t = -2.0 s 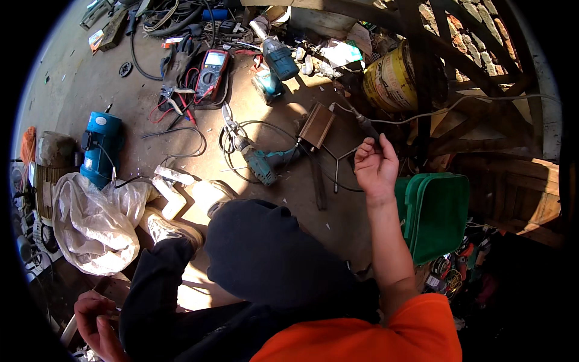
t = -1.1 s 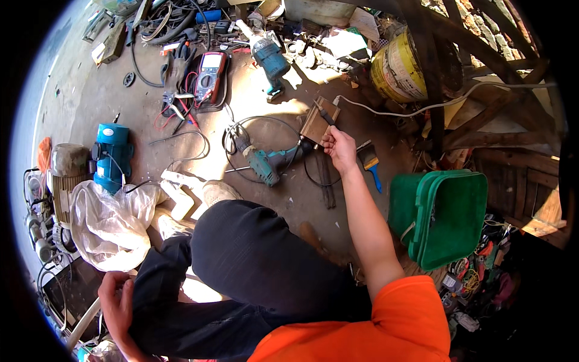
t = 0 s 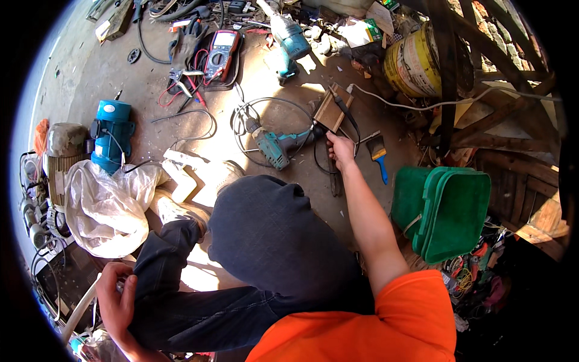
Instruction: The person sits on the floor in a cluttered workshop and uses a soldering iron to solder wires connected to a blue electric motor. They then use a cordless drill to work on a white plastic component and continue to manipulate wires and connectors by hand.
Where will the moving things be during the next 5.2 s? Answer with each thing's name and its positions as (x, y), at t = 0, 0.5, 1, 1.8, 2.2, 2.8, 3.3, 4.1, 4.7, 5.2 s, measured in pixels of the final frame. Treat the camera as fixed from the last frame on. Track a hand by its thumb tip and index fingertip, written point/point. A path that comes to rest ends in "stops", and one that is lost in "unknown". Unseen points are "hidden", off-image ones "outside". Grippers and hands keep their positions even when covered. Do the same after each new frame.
blue spool of solder wire: (90, 145) (90, 145) (90, 145) (90, 145) (93, 145) (32, 157) (44, 225) (76, 232) (130, 227) (111, 227)
left hand: (130, 279)/(127, 276) (142, 277)/(134, 269) (147, 280)/(139, 271) (96, 151)/(90, 141) (92, 151)/(91, 142) (48, 177)/(32, 158) (34, 254)/(42, 188) (53, 225)/(76, 214) (116, 195)/(120, 186) (82, 184)/(108, 182)
right hand: (328, 130)/(330, 142) (332, 137)/(340, 112) (334, 135)/(339, 112) (232, 80)/(226, 76) (195, 74)/(195, 73) (109, 137)/(92, 98) (70, 208)/(87, 222) (120, 231)/(127, 226) (125, 183)/(136, 179) (138, 213)/(136, 208)

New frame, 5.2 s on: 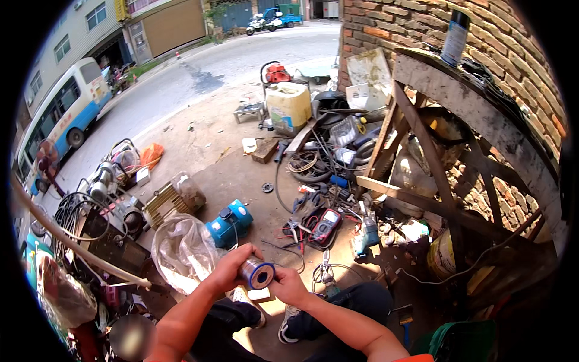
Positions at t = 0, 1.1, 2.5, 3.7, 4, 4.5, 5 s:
soldering iron: hidden hidden (383, 273) (384, 278) (386, 276) (433, 284) hidden
brown soldering station box with cord: (381, 278) (381, 278) (381, 278) (381, 278) (381, 274) (427, 285) hidden
blue spool of solder wire: (257, 271) hidden hidden hidden hidden hidden (558, 160)
left hand: (247, 244)/(258, 254) (297, 257)/(298, 240) (253, 306)/(257, 286) (246, 303)/(247, 287) (247, 304)/(249, 288) (296, 294)/(302, 276) (310, 280)/(313, 265)

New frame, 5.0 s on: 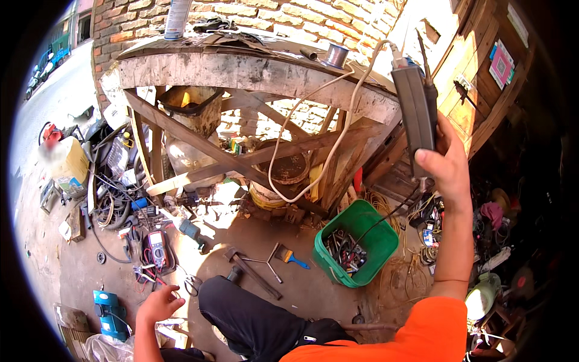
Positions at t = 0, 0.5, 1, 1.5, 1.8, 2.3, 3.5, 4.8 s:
soldering iron: (430, 93) (392, 40) (386, 54) (381, 68) (381, 68) (381, 68) (381, 68) hidden
brown soldering station box with cord: (413, 118) (388, 49) (371, 74) (378, 75) (378, 75) (378, 75) (378, 75) hidden
left hand: (181, 304)/(173, 291) (163, 319)/(153, 313) (156, 330)/(153, 328) (160, 328)/(152, 320) (159, 328)/(153, 318) (156, 323)/(153, 313) (159, 321)/(155, 311) outside
right hand: (419, 149)/(418, 106) (386, 52)/(392, 57) (366, 66)/(379, 74) (412, 131)/(415, 127) (361, 195)/(353, 185) (359, 179)/(358, 176) (356, 75)/(363, 80) (170, 318)/(181, 309)

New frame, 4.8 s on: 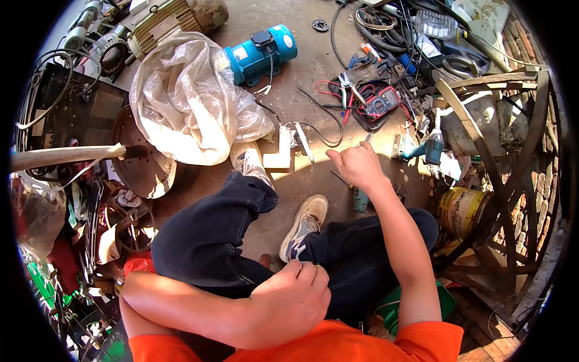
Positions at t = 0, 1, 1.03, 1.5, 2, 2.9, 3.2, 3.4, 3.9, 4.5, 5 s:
white plastic housing: (281, 149) (281, 149) (281, 149) (281, 149) (281, 149) (283, 147) (282, 154) (286, 163) (283, 160) (280, 162) (277, 163)
small white cylindrical capacitor: hidden hidden hidden hidden hidden hidden hidden hidden (297, 144) (303, 161) (280, 168)
left hand: (304, 304)/(311, 290) (304, 280)/(313, 259) (303, 280)/(313, 259) (304, 278)/(313, 254) (302, 257)/(304, 232) (293, 167)/(277, 149) (281, 166)/(274, 151) (280, 173)/(282, 155) (279, 165)/(283, 155) (277, 160)/(279, 155) (277, 155)/(277, 151)
right hand: (332, 156)/(349, 167) (369, 174)/(367, 165) (368, 175)/(367, 168) (365, 181)/(366, 177) (360, 179)/(361, 166) (320, 172)/(328, 162) (306, 156)/(308, 151) (301, 141)/(306, 135) (316, 148)/(315, 141) (299, 155)/(301, 153) (279, 172)/(288, 169)

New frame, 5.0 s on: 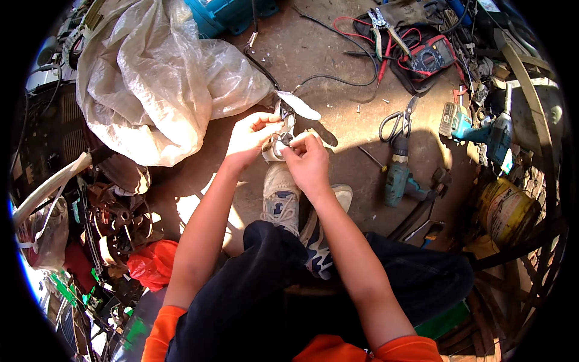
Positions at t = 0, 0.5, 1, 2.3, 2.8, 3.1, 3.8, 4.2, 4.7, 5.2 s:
left hand: (278, 127)/(279, 119) (288, 127)/(286, 126) (293, 131)/(293, 127) (298, 139)/(298, 132) (294, 142)/(296, 133) (296, 141)/(297, 132) (300, 141)/(300, 133) (300, 143)/(300, 135) (298, 143)/(298, 135) (298, 144)/(295, 137)
right hand: (283, 151)/(296, 145) (289, 147)/(295, 136) (301, 140)/(306, 138) (311, 139)/(313, 140) (315, 145)/(317, 135) (311, 145)/(311, 140) (309, 144)/(313, 141) (315, 147)/(317, 139) (319, 143)/(321, 143) (310, 144)/(310, 151)

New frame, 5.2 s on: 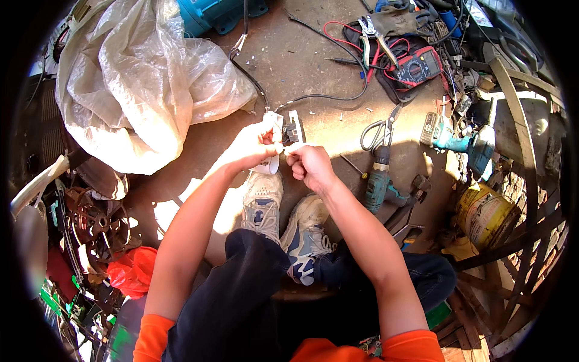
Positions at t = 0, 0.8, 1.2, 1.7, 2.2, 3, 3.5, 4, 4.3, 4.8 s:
left hand: (279, 150)/(276, 143) (280, 152)/(279, 145) (282, 154)/(282, 147) (281, 151)/(280, 147) (281, 151)/(281, 147) (279, 150)/(279, 146) (278, 149)/(276, 146) (277, 152)/(277, 142) (271, 161)/(260, 127) (269, 151)/(262, 129)
right hand: (291, 151)/(290, 158) (367, 85)/(368, 82) (360, 77)/(363, 76) (300, 150)/(300, 145) (293, 150)/(293, 146) (289, 146)/(289, 153) (286, 144)/(288, 153) (286, 147)/(289, 152) (279, 157)/(283, 159) (299, 145)/(308, 136)

